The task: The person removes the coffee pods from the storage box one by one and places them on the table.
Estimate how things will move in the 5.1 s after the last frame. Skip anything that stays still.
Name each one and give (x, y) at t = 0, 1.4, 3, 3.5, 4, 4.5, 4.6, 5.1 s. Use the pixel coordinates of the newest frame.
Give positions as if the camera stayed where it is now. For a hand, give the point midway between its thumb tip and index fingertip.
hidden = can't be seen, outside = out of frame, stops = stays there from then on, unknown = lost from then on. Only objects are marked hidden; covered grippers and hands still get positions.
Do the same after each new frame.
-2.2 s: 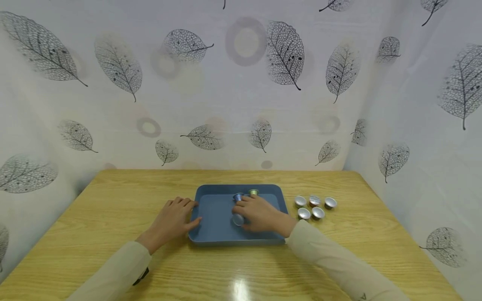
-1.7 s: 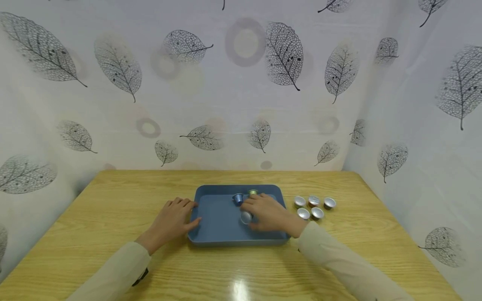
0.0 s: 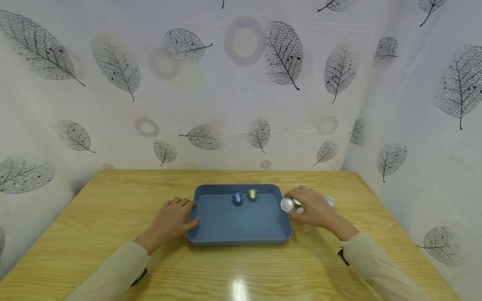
coffee pod with silver lid: (288, 205) (324, 206) (331, 214) stops
right hand: (287, 206) (323, 208) (331, 216) (330, 215) (329, 213) (317, 209) (312, 208) (293, 206)

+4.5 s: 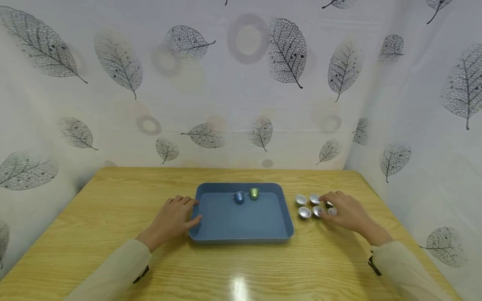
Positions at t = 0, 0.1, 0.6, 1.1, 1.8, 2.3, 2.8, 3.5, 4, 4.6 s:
right hand: (319, 208) (314, 208) (295, 206) (278, 204) (264, 196) (256, 193) (254, 193) (252, 193) (252, 194) (250, 197)

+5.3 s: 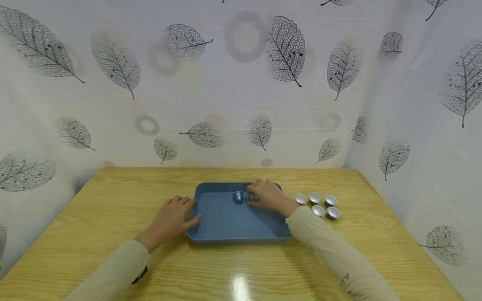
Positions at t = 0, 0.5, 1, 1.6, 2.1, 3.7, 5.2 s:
green coffee pod: (252, 197) (251, 198) (251, 197) (257, 199) (267, 199) (300, 210) (307, 225)
right hand: (247, 200) (247, 200) (248, 198) (254, 200) (263, 200) (296, 212) (305, 226)

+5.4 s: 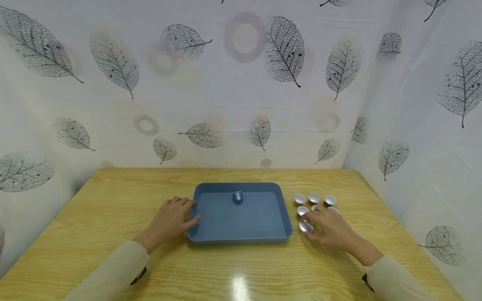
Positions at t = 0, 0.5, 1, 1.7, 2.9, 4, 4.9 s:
right hand: (304, 228) (304, 227) (305, 226) (296, 217) (265, 204) (245, 195) (237, 195)

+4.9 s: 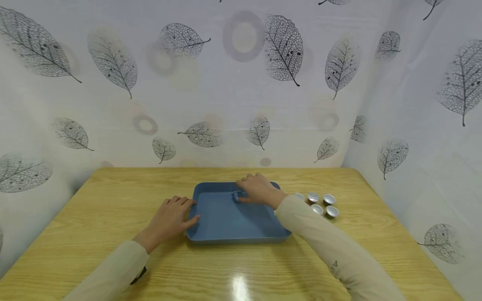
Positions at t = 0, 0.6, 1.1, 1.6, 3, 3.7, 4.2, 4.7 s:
blue coffee pod: (236, 196) (236, 196) (239, 195) (238, 194) (238, 198) (238, 198) (240, 197) (246, 197)

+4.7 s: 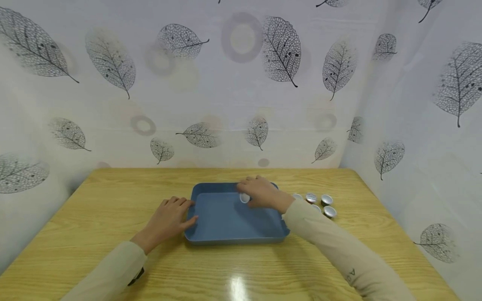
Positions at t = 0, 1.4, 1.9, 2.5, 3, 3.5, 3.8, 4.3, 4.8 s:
blue coffee pod: (245, 197) (273, 203) (286, 206) (303, 211) (317, 215) (321, 221) (320, 223) (319, 225) hidden
right hand: (243, 200) (270, 206) (282, 209) (300, 213) (313, 217) (318, 223) (318, 225) (317, 227) unknown

